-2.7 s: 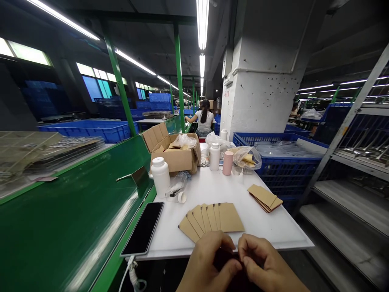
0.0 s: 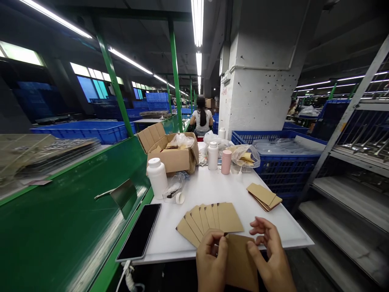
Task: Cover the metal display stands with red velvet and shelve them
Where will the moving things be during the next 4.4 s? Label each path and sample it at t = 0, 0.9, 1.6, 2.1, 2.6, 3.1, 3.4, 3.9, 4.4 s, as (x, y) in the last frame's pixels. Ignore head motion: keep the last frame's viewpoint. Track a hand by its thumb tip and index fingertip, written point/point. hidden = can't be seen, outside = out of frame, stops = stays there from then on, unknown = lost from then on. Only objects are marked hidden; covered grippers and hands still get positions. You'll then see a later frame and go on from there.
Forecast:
red velvet sheet: (241, 261) (238, 223) (239, 223) (239, 224) (239, 223) (240, 220) (237, 218) (234, 224) (240, 223)
metal display stand: (125, 197) (125, 197) (125, 197) (112, 221) (152, 204) (200, 184) (220, 181) (212, 183) (212, 183)
left hand: (226, 237)/(228, 241) (151, 225)/(142, 211) (152, 227)/(140, 211) (118, 198)/(109, 196) unknown
right hand: (249, 241)/(251, 226) (245, 208)/(246, 203) (245, 209)/(245, 205) (246, 210)/(246, 207) (245, 209)/(246, 206) (246, 207)/(244, 207) (244, 205)/(243, 210) (227, 201)/(227, 206) (235, 203)/(237, 211)

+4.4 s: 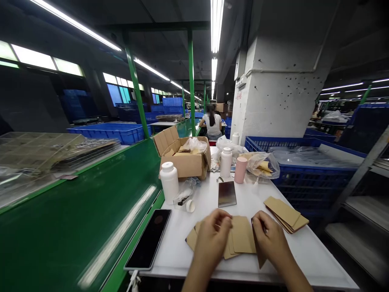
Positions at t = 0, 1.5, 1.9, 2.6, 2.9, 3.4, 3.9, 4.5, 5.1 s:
red velvet sheet: (259, 243) (215, 218) (216, 219) (220, 218) (240, 192) (237, 197) (230, 196) (229, 200) (228, 200)
tan backing paper: hidden (255, 162) (253, 165) (263, 165) hidden hidden hidden hidden hidden
left hand: (228, 217)/(230, 220) (203, 211)/(204, 213) (205, 212)/(205, 218) (218, 236)/(221, 228) (210, 197)/(210, 192) (218, 192)/(222, 186) (222, 188)/(221, 191) (220, 191)/(219, 194) (221, 189)/(218, 194)
right hand: (253, 219)/(255, 229) (263, 150)/(262, 153) (258, 158)/(256, 160) (237, 225)/(231, 226) (246, 184)/(247, 186) (241, 187)/(243, 192) (236, 187)/(237, 193) (237, 191)/(238, 197) (235, 190)/(237, 198)

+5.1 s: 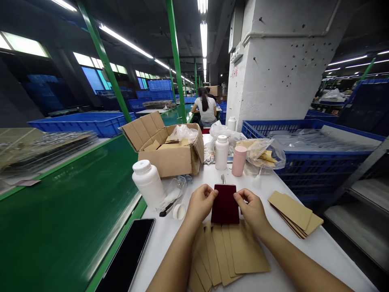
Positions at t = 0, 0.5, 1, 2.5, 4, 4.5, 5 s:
left hand: (216, 191)/(213, 197) (216, 190)/(214, 196) (217, 190)/(214, 196) (224, 184)/(212, 196) stops
right hand: (234, 192)/(237, 201) (234, 192)/(237, 201) (234, 192)/(237, 200) (233, 191)/(237, 200) (233, 187)/(239, 190) (233, 186)/(232, 192) (233, 184)/(233, 189)

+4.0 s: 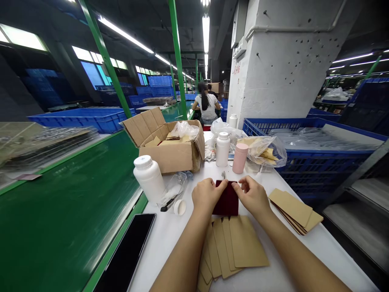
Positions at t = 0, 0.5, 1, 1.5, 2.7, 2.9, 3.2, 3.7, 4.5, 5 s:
red velvet sheet: (226, 199) (226, 198) (228, 196) (229, 195) (229, 193) (229, 193) (228, 193) (228, 193) (228, 176) (234, 177)
metal display stand: (226, 196) (226, 196) (226, 196) (226, 196) (226, 196) (226, 196) (226, 196) (232, 195) (236, 179) (251, 179)
left hand: (225, 180)/(214, 192) (224, 180)/(213, 191) (224, 182)/(214, 190) (224, 182)/(215, 190) (223, 193)/(212, 190) (224, 185)/(213, 186) (223, 190)/(214, 187) (221, 205)/(217, 198) (229, 188)/(224, 179) (244, 197)/(233, 182)
right hand: (234, 183)/(240, 187) (233, 183)/(233, 188) (234, 180)/(233, 185) (242, 187)/(241, 192) (239, 195)/(247, 202) (235, 184)/(244, 192) (234, 191)/(237, 196) (241, 205)/(235, 200) (244, 187)/(240, 180) (239, 187)/(245, 182)

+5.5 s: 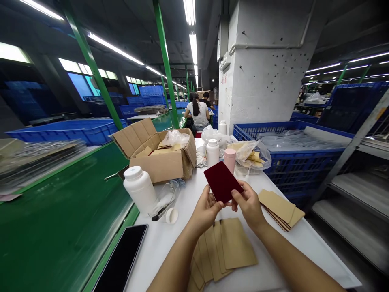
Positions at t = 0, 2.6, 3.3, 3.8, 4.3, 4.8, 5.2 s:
metal display stand: (122, 174) (122, 174) (111, 194) (72, 202) (84, 201) (217, 194) (212, 204)
red velvet sheet: (238, 243) (238, 243) (238, 243) (238, 243) (238, 243) (232, 250) (242, 239)
left hand: (229, 201)/(222, 185) outside/(129, 275) (113, 191)/(104, 192) (71, 202)/(67, 207) (105, 200)/(84, 182) (212, 195)/(209, 188) (208, 195)/(204, 187)

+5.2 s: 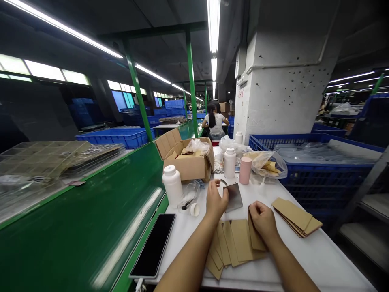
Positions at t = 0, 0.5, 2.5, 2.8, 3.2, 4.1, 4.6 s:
red velvet sheet: (257, 233) (253, 233) hidden (214, 188) (226, 186) (243, 201) (255, 195)
left hand: (228, 193)/(224, 186) (248, 207)/(244, 210) unknown
right hand: (250, 206)/(254, 215) (247, 206)/(248, 216) (270, 167)/(264, 164) (222, 196)/(226, 192) (234, 181)/(233, 184) (247, 190)/(248, 197) (261, 185)/(263, 190)

